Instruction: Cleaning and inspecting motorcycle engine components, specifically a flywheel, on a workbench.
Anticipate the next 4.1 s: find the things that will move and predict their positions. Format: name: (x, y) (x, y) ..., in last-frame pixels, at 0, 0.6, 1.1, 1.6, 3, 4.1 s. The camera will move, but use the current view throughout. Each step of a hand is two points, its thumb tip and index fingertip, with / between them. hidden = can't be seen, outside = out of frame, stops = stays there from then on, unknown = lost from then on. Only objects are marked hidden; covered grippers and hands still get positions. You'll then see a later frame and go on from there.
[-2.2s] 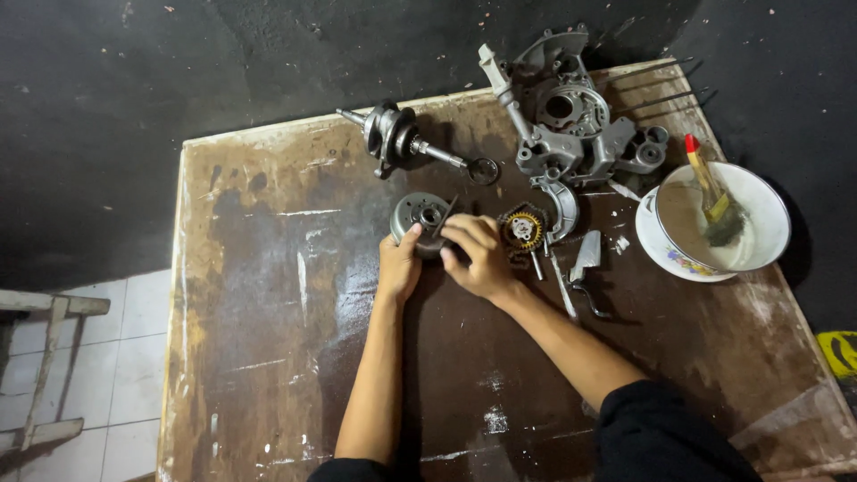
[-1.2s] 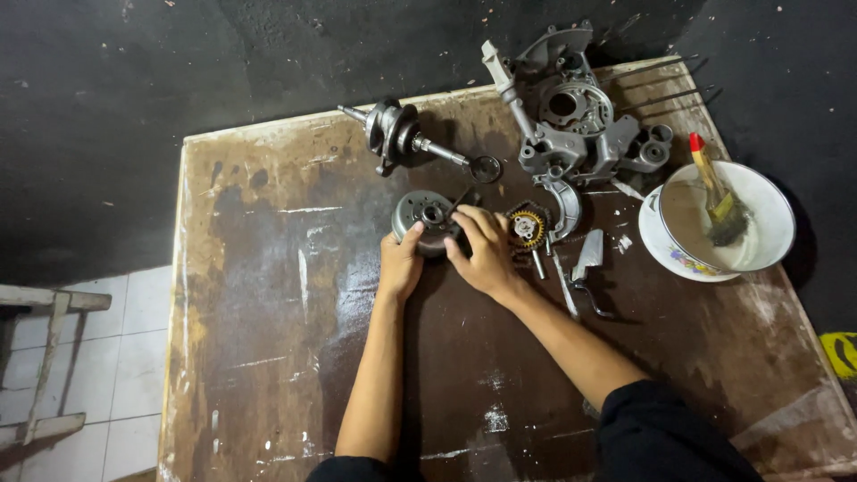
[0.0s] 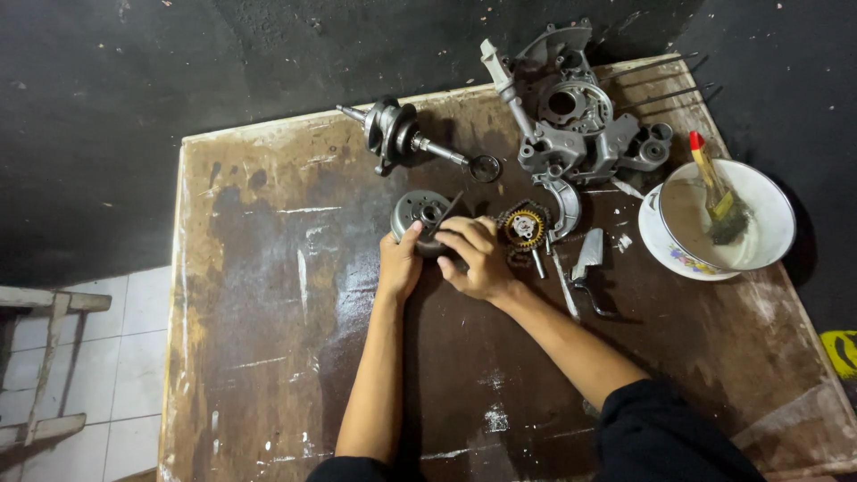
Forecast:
right hand: (442, 256)/(444, 232) (444, 248)/(446, 224) (461, 233)/(454, 211) (464, 229)/(463, 219) (446, 242)/(454, 216) (439, 252)/(448, 221)

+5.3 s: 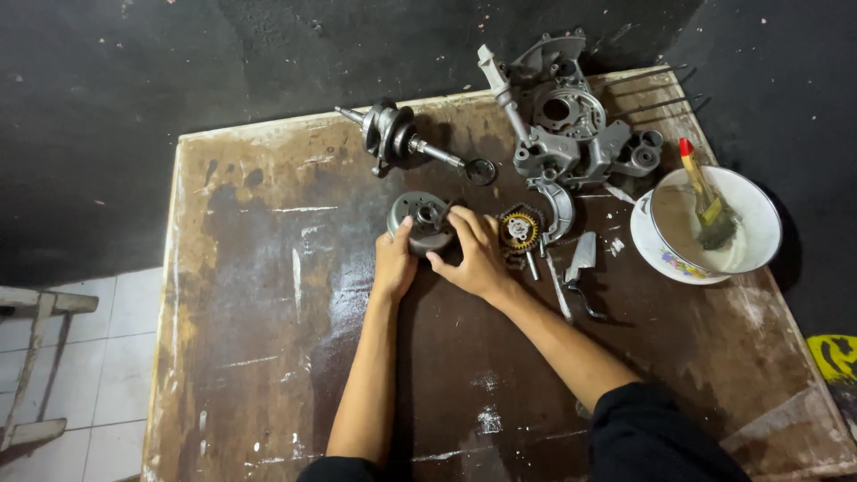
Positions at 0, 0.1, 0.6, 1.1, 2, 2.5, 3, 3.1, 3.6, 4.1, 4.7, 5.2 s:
dark folded piece of sandpaper: (449, 218) (445, 219) (437, 228) (437, 229) (443, 224) (435, 229) (443, 225) stops

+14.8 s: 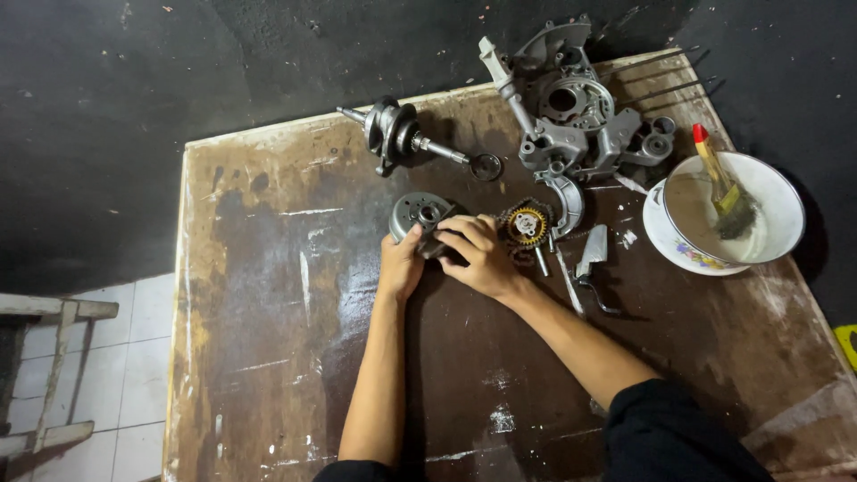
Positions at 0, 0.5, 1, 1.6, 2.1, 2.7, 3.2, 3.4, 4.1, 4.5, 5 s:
dark folded piece of sandpaper: (441, 230) (434, 240) (444, 236) (452, 224) (441, 236) (455, 221) (450, 229) (458, 216) (454, 226) stops
left hand: (417, 226)/(424, 220) (407, 228)/(425, 223) (423, 235)/(432, 238) (409, 227)/(426, 245) (423, 226)/(432, 234) (421, 227)/(436, 227) (427, 228)/(439, 233) (428, 226)/(440, 236) (425, 225)/(435, 232) (425, 223)/(438, 225) (424, 224)/(436, 225)
right hand: (443, 259)/(441, 232) (434, 260)/(439, 232) (445, 253)/(447, 224) (450, 252)/(454, 218) (447, 251)/(446, 225) (459, 239)/(457, 213) (441, 251)/(456, 213) (443, 248)/(462, 211) stops

